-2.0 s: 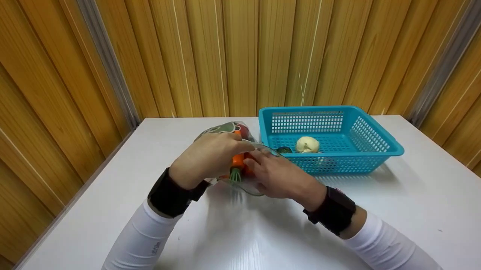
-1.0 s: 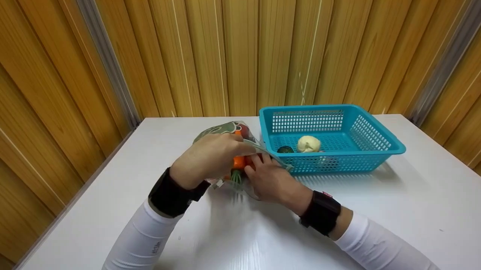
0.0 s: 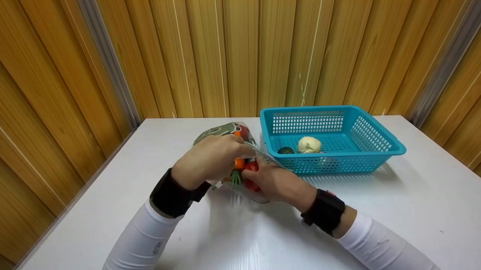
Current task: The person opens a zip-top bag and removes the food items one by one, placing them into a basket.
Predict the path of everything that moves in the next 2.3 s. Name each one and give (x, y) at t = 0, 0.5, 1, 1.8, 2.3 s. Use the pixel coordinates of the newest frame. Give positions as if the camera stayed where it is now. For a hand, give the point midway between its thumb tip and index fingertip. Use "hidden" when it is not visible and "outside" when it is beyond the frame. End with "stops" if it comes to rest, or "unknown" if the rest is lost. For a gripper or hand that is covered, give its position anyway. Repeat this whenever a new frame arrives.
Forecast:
right hand: (254, 187) (249, 188) (244, 184) (252, 188) (261, 187)

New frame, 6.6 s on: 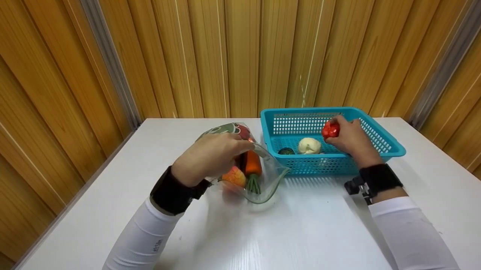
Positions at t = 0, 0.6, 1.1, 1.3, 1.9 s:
red bell pepper: (331, 131) (331, 134) (332, 142) stops
right hand: (334, 133) (332, 137) (334, 136) (334, 132) (320, 120)

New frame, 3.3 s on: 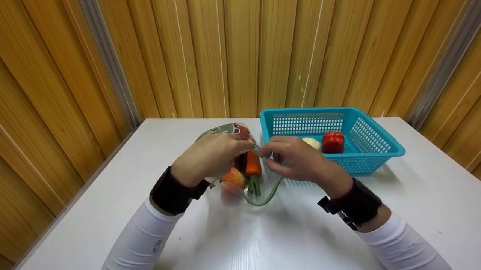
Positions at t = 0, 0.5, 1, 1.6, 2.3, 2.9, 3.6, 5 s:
left hand: (247, 159) (248, 158) (250, 163) (257, 172) (257, 169) (255, 167) (254, 167) (230, 155)
right hand: (267, 164) (261, 167) (256, 176) (250, 190) (259, 198) (258, 186) (264, 183) (271, 170)

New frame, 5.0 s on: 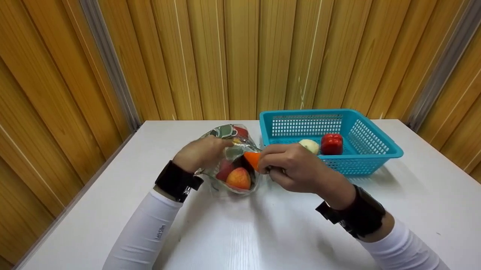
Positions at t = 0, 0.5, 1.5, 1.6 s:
orange carrot with green stem: (256, 160) (258, 151) (265, 139) (268, 135)
right hand: (271, 171) (275, 165) (280, 152) (282, 147)

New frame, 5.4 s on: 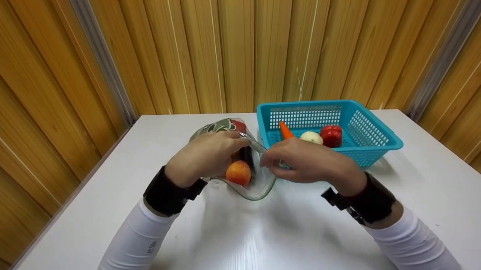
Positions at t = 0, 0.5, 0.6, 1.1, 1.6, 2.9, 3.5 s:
red-yellow apple: (238, 173) (238, 173) (238, 173) (238, 173) (234, 172) (241, 167) (255, 163)
right hand: (269, 173) (246, 173) (243, 172) (236, 162) (226, 167) (234, 171) (250, 173)

